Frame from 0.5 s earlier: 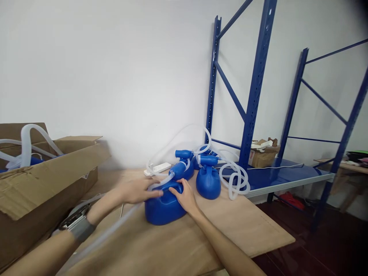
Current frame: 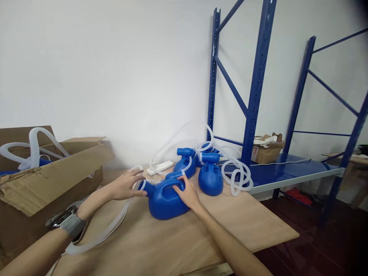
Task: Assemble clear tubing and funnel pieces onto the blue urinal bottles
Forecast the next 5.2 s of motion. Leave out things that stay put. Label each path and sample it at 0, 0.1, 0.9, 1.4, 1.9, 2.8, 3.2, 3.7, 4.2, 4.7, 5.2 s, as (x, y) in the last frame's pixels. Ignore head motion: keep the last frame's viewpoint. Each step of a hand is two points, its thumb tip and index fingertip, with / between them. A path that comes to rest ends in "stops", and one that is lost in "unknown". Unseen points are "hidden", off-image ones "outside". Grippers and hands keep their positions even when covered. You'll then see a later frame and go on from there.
blue urinal bottle: (169, 200) (169, 200) (167, 211) (171, 211) (165, 215) stops
blue funnel piece with handle: (174, 176) (174, 176) (179, 181) (174, 183) (171, 174) (170, 172) (169, 170) (161, 167) (168, 174) (174, 166) (173, 170)
clear corrugated tubing: (103, 235) (105, 233) (98, 182) (98, 182) (98, 182) (98, 182) (98, 182) (98, 182) (98, 182) (87, 178) (88, 194)
clear round funnel lid: hidden hidden (184, 179) (180, 182) (180, 172) (188, 169) (185, 173) (184, 183) (181, 185) (178, 187) (178, 187)
left hand: (146, 191)/(145, 180) (146, 194)/(147, 178) (140, 190)/(143, 179) (149, 191)/(144, 186) (176, 185)/(176, 165) (176, 180)/(175, 165) (172, 178)/(172, 165) (165, 173)/(165, 160) (169, 181)/(175, 165) (162, 169)/(163, 162) (162, 168)/(163, 171)
right hand: (175, 185)/(177, 179) (175, 185)/(175, 179) (185, 179)/(186, 175) (179, 183)/(182, 177) (177, 174)/(177, 166) (193, 163)/(186, 163) (184, 170)/(182, 171) (182, 181)/(184, 179) (169, 181)/(174, 167) (188, 166)/(190, 160) (184, 169)/(189, 161)

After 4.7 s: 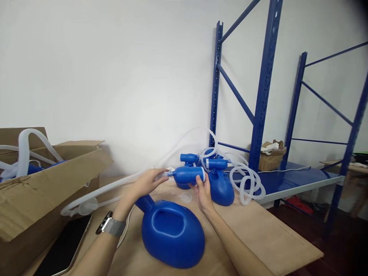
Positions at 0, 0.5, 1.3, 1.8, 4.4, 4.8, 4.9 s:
blue funnel piece with handle: (189, 176) (186, 179) (188, 181) (180, 169) (166, 190) stops
clear corrugated tubing: (95, 194) (93, 216) (99, 215) (99, 198) (119, 222) stops
clear cap with hose spout: (87, 206) (87, 206) (87, 206) (87, 206) hidden (118, 197) (123, 201)
left hand: (170, 177)/(170, 169) (170, 176)/(169, 180) (168, 182)/(171, 185) (167, 178)/(163, 185) unknown
right hand: (197, 175)/(198, 168) (193, 178)/(197, 168) (196, 171)/(193, 171) (187, 161)/(185, 153) (178, 200)/(179, 195) (189, 191)/(186, 193) (187, 187)/(185, 189)

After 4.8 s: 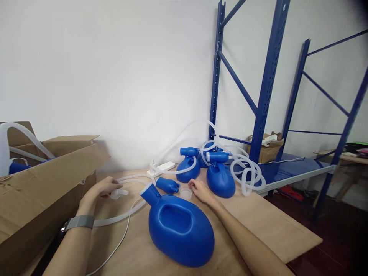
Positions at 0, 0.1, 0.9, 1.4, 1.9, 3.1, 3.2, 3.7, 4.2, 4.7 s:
blue urinal bottle: (181, 230) (181, 230) (181, 228) (180, 214) (176, 217) (181, 211) stops
blue funnel piece with handle: (167, 186) (167, 186) (167, 186) (167, 186) (167, 186) (167, 186) (167, 186) (167, 186) (163, 177) (168, 162)
clear round funnel lid: (186, 194) (186, 194) hidden hidden hidden (181, 171) (159, 170) (142, 163) (145, 172) (152, 160)
clear cap with hose spout: (117, 193) (122, 197) hidden hidden hidden (92, 201) stops
left hand: (127, 185)/(119, 189) (131, 187)/(124, 188) (150, 192)/(149, 183) (152, 197)/(156, 182) (142, 196)/(145, 188) (155, 175)/(157, 164) (160, 175)/(162, 161) (145, 168)/(143, 154) (146, 174)/(143, 160) (158, 167)/(157, 148)
right hand: (190, 185)/(187, 186) (188, 181)/(186, 183) (182, 196)/(169, 186) (188, 173)/(182, 177) (183, 194)/(181, 187) (180, 164)/(175, 168) (162, 165)/(160, 164) (158, 176)/(162, 175) (170, 180)/(166, 169) (177, 151)/(169, 157)

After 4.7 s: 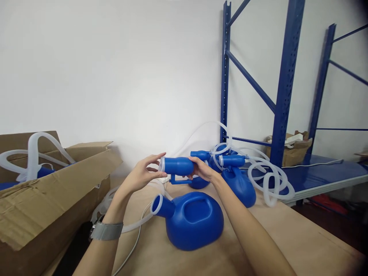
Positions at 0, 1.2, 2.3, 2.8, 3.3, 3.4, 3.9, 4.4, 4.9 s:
blue funnel piece with handle: (178, 167) (183, 162) (189, 146) (183, 146) (177, 146) (176, 147) (173, 151) (177, 151) (180, 148)
clear round funnel lid: (162, 165) (166, 160) (170, 143) (162, 138) (159, 140) (157, 142) (154, 147) (160, 144) (165, 140)
left hand: (168, 171)/(167, 153) (174, 169)/(170, 148) (184, 164)/(181, 163) (174, 155)/(173, 164) (167, 154)/(169, 162) (165, 155)/(167, 161) (168, 158)/(165, 165) (171, 161)/(170, 168) (172, 159)/(176, 161)
right hand: (187, 155)/(179, 161) (191, 147)/(182, 154) (196, 148)/(195, 135) unknown

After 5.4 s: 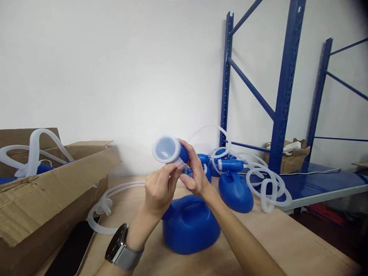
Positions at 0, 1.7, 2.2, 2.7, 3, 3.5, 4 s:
blue funnel piece with handle: (181, 153) (195, 154) (182, 168) (187, 176) (190, 180) (187, 190) (183, 191)
clear round funnel lid: (166, 149) (191, 146) (173, 173) (178, 185) (181, 190) hidden hidden
clear cap with hose spout: (104, 205) (108, 208) (121, 199) (131, 192) (134, 196) (157, 204) (156, 209)
left hand: (179, 165)/(180, 166) (127, 198)/(130, 188) unknown
right hand: (176, 174)/(177, 141) (206, 154)/(192, 146) (191, 171)/(183, 157) unknown

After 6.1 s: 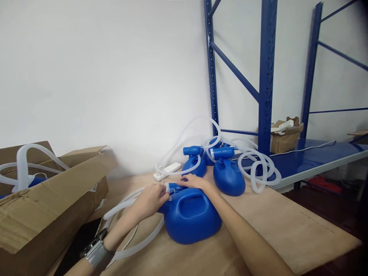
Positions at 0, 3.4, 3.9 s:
blue funnel piece with handle: (175, 187) hidden (182, 176)
clear corrugated tubing: (132, 250) (93, 196) (81, 204)
clear cap with hose spout: (167, 195) (150, 190) (150, 190)
left hand: (167, 193)/(161, 201) (153, 168)/(154, 168) (142, 171)/(144, 172)

